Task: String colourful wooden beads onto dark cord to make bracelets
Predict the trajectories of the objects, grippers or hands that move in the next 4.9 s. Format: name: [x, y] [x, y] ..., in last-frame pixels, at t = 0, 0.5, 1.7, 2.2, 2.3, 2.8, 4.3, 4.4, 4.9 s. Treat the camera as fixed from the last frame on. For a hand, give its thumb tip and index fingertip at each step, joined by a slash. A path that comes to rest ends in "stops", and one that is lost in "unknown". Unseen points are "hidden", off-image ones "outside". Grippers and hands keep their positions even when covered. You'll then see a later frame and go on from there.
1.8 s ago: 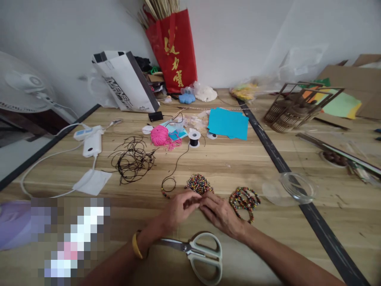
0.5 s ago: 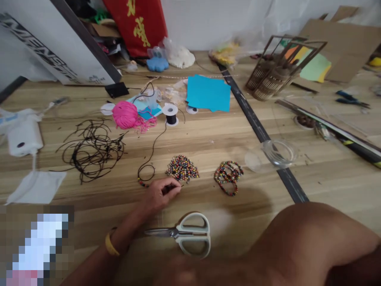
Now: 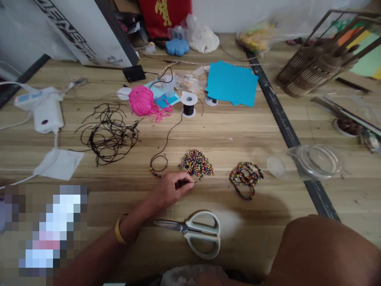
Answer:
thin cord strung with beads: [190, 184] [195, 184] [199, 191] [191, 184] [191, 183] [182, 181] [190, 185] stops
small dark wooden bead: hidden hidden hidden [207, 173] [206, 176] [202, 179] [197, 180] stops
left hand: [194, 185]/[193, 187] [194, 185]/[194, 188] [202, 190]/[203, 197] [195, 182]/[196, 185] [194, 182]/[195, 186] [187, 174]/[186, 176] [195, 185]/[194, 187] stops

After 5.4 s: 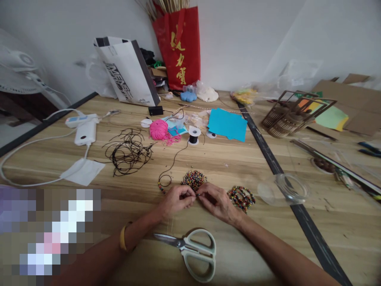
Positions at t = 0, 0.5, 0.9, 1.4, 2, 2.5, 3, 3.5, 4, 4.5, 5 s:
right hand: [200, 197]/[196, 196] [200, 197]/[196, 197] [199, 197]/[195, 197] [199, 199]/[196, 199] [199, 199]/[197, 199] [198, 201]/[196, 201] [201, 200]/[195, 203] [200, 200]/[197, 199] [205, 189]/[204, 191] [207, 194]/[206, 199] [203, 198]/[203, 202]

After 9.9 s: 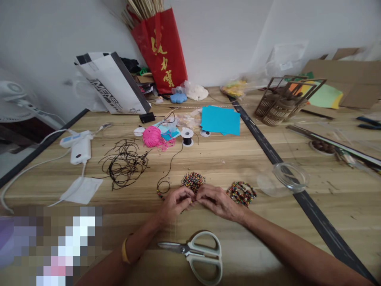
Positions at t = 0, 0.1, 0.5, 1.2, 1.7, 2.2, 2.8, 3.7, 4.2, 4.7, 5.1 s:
thin cord strung with beads: [187, 206] [187, 206] [186, 210] [185, 212] stops
left hand: [194, 201]/[193, 199] [194, 200]/[194, 200] [195, 204]/[194, 207] [196, 203]/[193, 204] [196, 203]/[193, 205] [196, 203]/[196, 204] [195, 201]/[194, 204] [195, 202]/[193, 204] [195, 202]/[193, 205] stops
right hand: [198, 202]/[197, 204] [198, 202]/[197, 204] [198, 202]/[196, 203] [207, 193]/[208, 198] [206, 196]/[205, 199] [200, 196]/[199, 199] [199, 199]/[198, 200] [198, 202]/[197, 203] [198, 204]/[196, 204] stops

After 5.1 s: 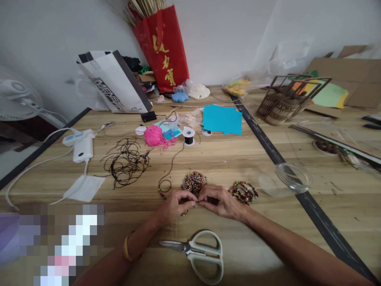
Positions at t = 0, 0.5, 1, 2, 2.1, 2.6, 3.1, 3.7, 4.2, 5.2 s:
right hand: [199, 205]/[198, 204] [199, 206]/[199, 206] [199, 205]/[199, 206] [201, 208]/[197, 209] [200, 208]/[198, 210] [200, 207]/[198, 208] [210, 186]/[208, 187] [212, 192]/[210, 194] [209, 193]/[208, 197] [201, 203]/[200, 203]

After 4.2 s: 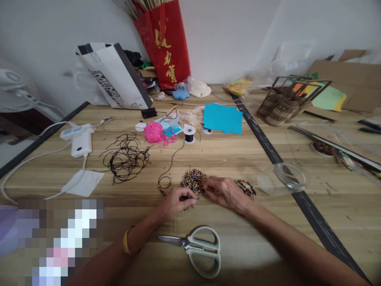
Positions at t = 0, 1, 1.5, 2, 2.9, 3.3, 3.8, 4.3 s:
right hand: [208, 190]/[207, 194] [200, 200]/[199, 200] [200, 201]/[198, 201] [199, 202]/[198, 202] [199, 204]/[199, 204] [198, 204]/[198, 205] [199, 202]/[200, 202] [200, 201]/[200, 203]

